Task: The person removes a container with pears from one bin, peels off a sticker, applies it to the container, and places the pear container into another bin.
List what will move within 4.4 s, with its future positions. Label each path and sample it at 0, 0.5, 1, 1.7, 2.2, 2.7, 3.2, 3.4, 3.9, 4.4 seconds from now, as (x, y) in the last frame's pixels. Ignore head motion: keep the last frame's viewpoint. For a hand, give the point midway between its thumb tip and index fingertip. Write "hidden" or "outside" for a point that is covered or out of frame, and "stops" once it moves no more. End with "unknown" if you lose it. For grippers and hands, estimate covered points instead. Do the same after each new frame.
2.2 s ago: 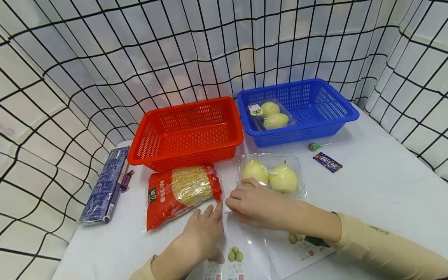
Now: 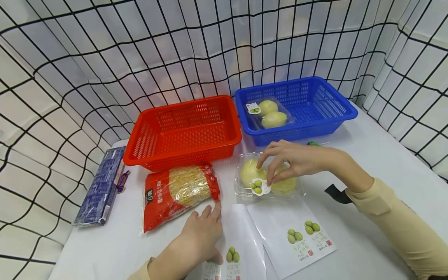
clear plastic container of two pears: (269, 177) (269, 177) (269, 177) (269, 177) (269, 177) (269, 177) (269, 177) (269, 178) (270, 179) (273, 167)
white pear label sticker: (261, 187) (265, 187) (262, 189) (260, 189) (260, 190) (260, 190) (259, 189) (259, 189) (261, 189) (264, 178)
right hand: (263, 184) (257, 184) (249, 185) (243, 179) (247, 184) (255, 181) unknown

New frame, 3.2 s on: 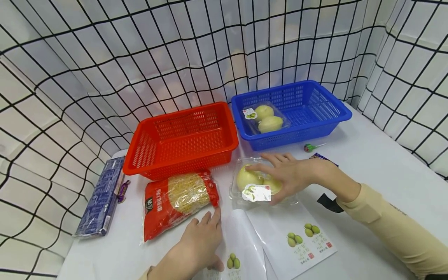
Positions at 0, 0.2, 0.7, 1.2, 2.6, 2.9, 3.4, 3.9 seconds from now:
clear plastic container of two pears: (263, 181) (263, 181) (265, 181) (267, 170) (305, 100) (304, 105) (301, 114) (298, 115)
white pear label sticker: (257, 193) (257, 192) (258, 192) (261, 182) (291, 91) (290, 98) (287, 107) (286, 109)

